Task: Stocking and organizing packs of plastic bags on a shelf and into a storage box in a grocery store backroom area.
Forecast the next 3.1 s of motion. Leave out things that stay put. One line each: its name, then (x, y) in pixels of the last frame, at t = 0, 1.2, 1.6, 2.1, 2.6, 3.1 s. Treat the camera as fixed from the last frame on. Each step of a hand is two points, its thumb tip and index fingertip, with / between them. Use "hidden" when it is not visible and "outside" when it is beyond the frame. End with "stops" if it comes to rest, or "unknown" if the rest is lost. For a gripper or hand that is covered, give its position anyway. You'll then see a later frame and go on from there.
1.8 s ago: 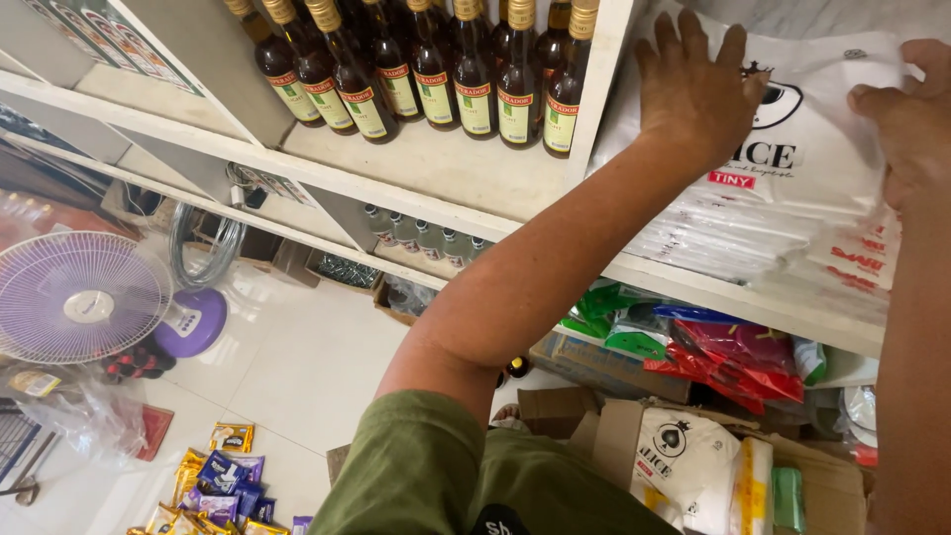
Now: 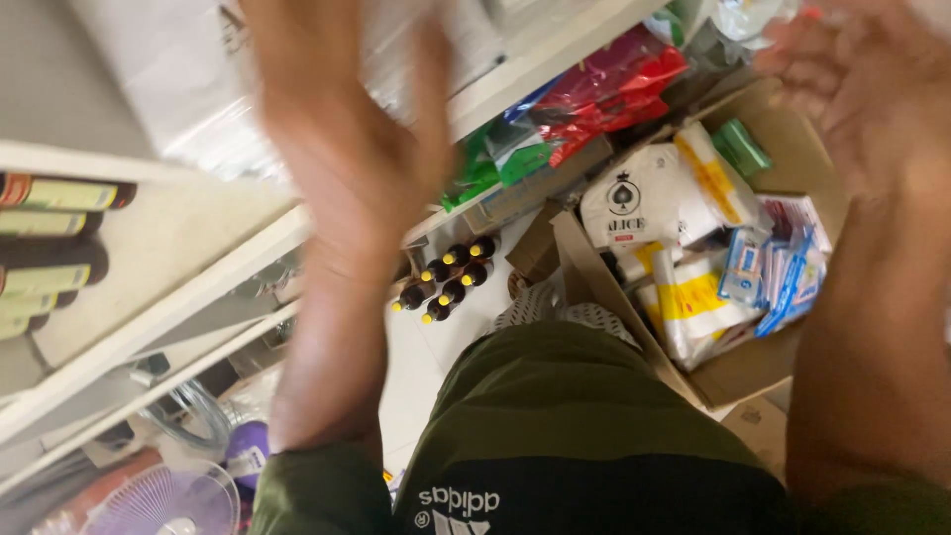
white ALICE Tiny plastic bag pack: (636, 201) (674, 196) (691, 191) (660, 193) (661, 224) (710, 174)
white bag rolls with yellow bands: (695, 302) (752, 267) (743, 272) (695, 307) stops
left hand: (402, 47)/outside (638, 204)/(625, 198) (676, 178)/(667, 178) (681, 158)/(675, 139) (600, 176)/(611, 181) (582, 207)/(595, 167)
right hand: (860, 19)/(822, 32) (718, 279)/(732, 265) (696, 288)/(704, 270) (724, 238)/(720, 228) (738, 215)/(724, 206) (764, 208)/(768, 163)

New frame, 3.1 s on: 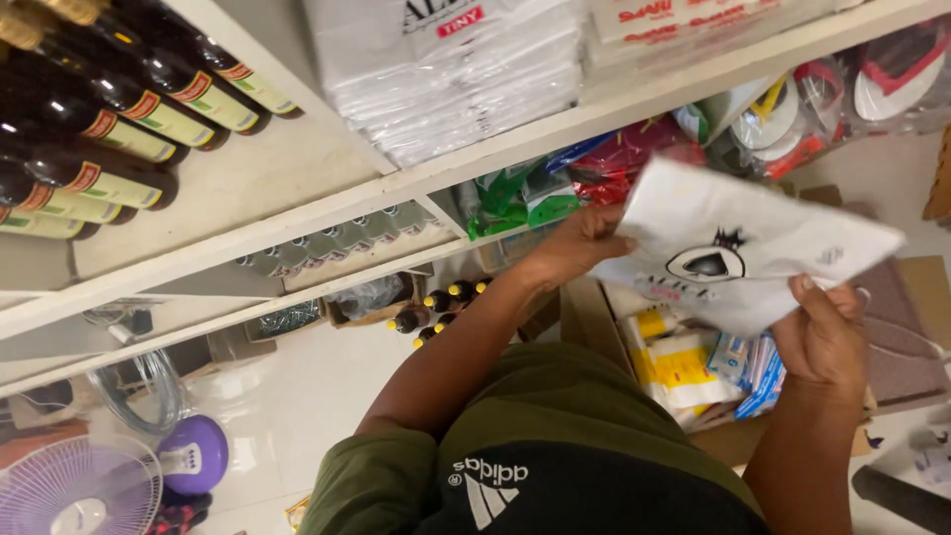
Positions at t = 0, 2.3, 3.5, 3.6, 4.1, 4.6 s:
white ALICE Tiny plastic bag pack: (736, 250) outside outside outside outside outside
left hand: (635, 242)/(652, 212) outside outside outside (461, 81)/(485, 31) (421, 80)/(446, 23)

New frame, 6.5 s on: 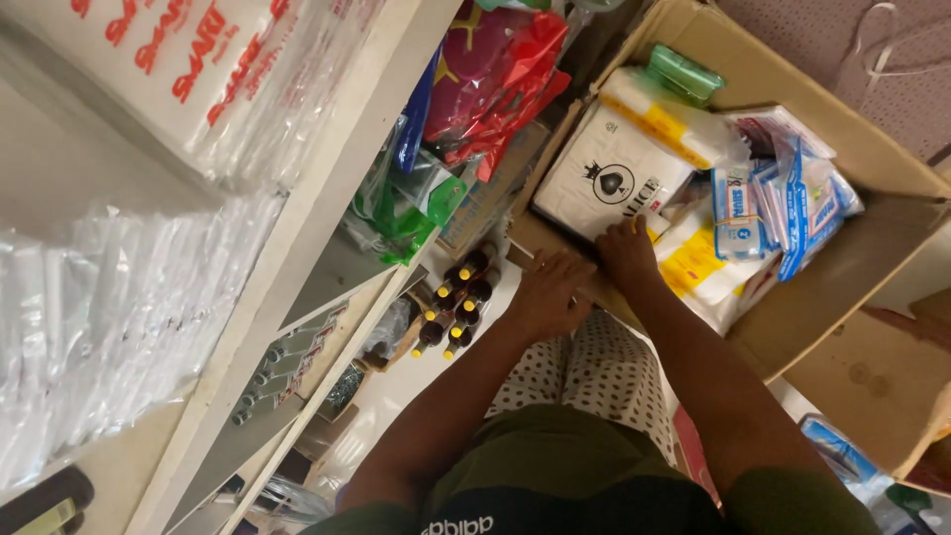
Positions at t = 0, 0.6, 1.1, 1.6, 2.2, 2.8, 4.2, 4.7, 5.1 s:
white ALICE Tiny plastic bag pack: (612, 178) (616, 177) (624, 173) (691, 104) (735, 224) (733, 265) (735, 267) (773, 308) (759, 267)
white ALICE Tiny plastic bag pack: hidden hidden hidden (634, 171) (634, 171) (586, 168) (692, 202) (627, 181) (622, 185)
left hand: (582, 299)/(589, 268) (598, 198)/(591, 210) (621, 179)/(608, 176) (675, 97)/(654, 80) (697, 240)/(692, 219) (561, 176)/(572, 176) (638, 234)/(611, 189) (604, 162)/(575, 114) (602, 229)/(602, 214)
right hand: (605, 252)/(608, 242) (641, 281)/(631, 251) (638, 284)/(635, 267) (663, 262)/(649, 252) (826, 263)/(797, 231) (763, 286)/(787, 276) (765, 308)/(790, 293) (807, 353)/(820, 354) (797, 309)/(814, 298)

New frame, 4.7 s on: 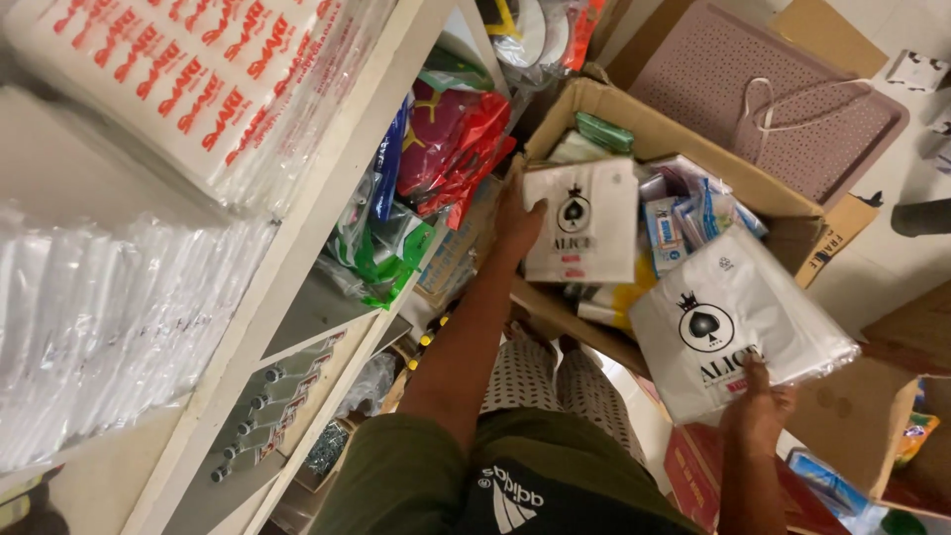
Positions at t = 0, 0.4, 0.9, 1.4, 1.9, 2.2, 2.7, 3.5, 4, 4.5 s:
white ALICE Tiny plastic bag pack: (728, 324) (707, 288) (666, 259) (650, 260) (646, 256) (641, 245) (496, 326) (289, 463) outside outside
white ALICE Tiny plastic bag pack: (581, 221) (579, 225) (559, 217) stops
left hand: (548, 206)/(517, 167) (558, 266)/(557, 253) (598, 288)/(588, 276) (604, 293)/(599, 293) (604, 291)/(593, 283) (596, 299)/(587, 244) (447, 425)/(424, 359) outside outside outside
right hand: (751, 360)/(762, 359) (734, 319)/(748, 308) (678, 327)/(695, 310) (684, 308)/(716, 280) (683, 301)/(699, 289) (680, 284)/(684, 275) (536, 369)/(515, 323) (336, 402)/(300, 387) outside outside

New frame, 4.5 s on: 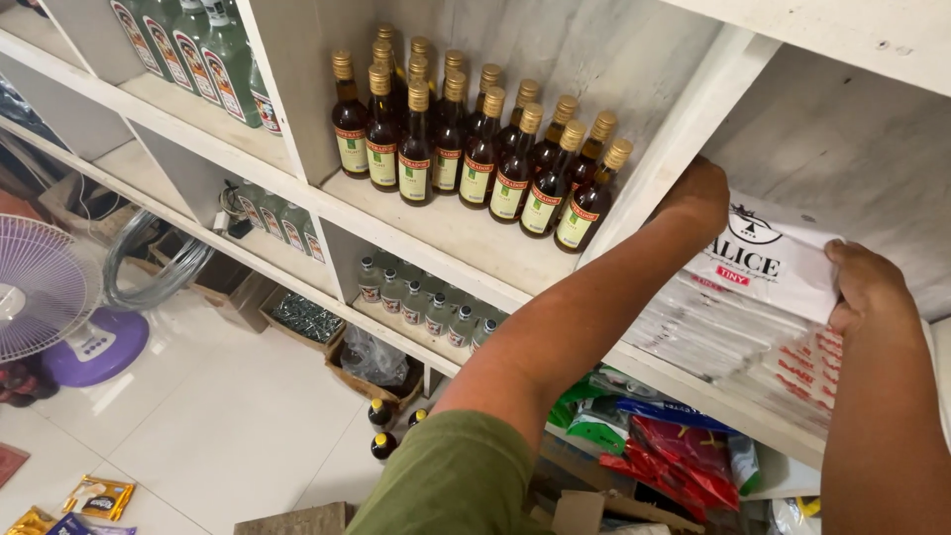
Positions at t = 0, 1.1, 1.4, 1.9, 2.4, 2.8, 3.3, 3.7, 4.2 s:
white ALICE Tiny plastic bag pack: (758, 245) (748, 261) (749, 263) (748, 264) (758, 285) (801, 298) stops
left hand: (729, 198)/(710, 177) (742, 220)/(733, 189) (739, 224)/(726, 186) (742, 216)/(728, 179) (747, 236)/(727, 189) (774, 286)/(738, 271) (818, 529)/outside outside outside
right hand: (834, 246)/(831, 249) (801, 226)/(833, 215) (802, 230)/(831, 219) (800, 240)/(822, 229) (886, 281)/(873, 271) outside outside outside outside

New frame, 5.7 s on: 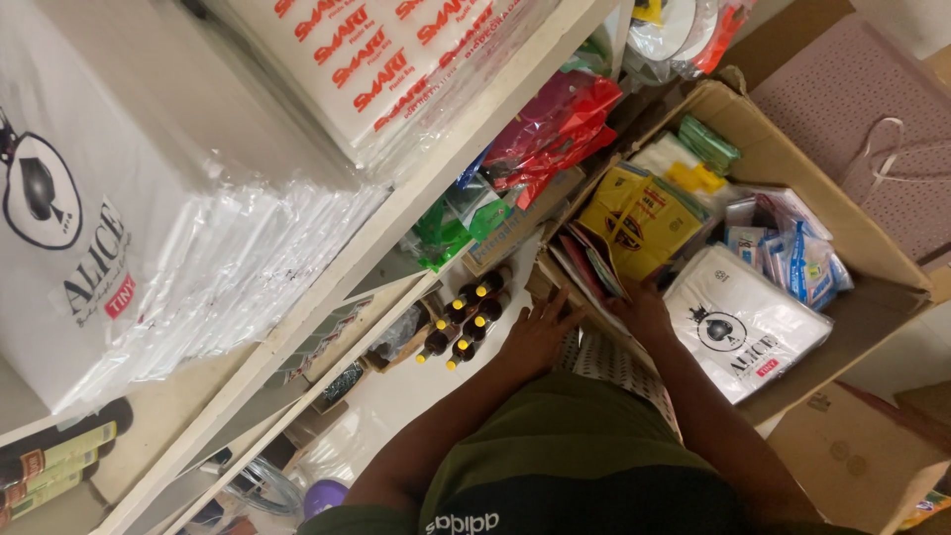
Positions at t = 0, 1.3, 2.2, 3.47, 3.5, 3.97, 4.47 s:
white ALICE Tiny plastic bag pack: (591, 282) (610, 269) (658, 265) (717, 314) (720, 316) (720, 313) (722, 323)
bundle of multicolored plastic bag packs: (636, 223) (661, 217) (631, 226) stops
left hand: (555, 345)/(585, 306) (557, 338)/(573, 318) (579, 303)/(580, 278) (640, 281)/(636, 266) (641, 281)/(637, 265) (648, 283)/(641, 257) (669, 301)/(672, 287)
right hand: (613, 298)/(623, 274) (701, 258)/(714, 239) (691, 290)/(695, 268) (761, 385)/(774, 382) (763, 387)/(781, 383) (779, 358)/(826, 348) (775, 361)/(790, 370)

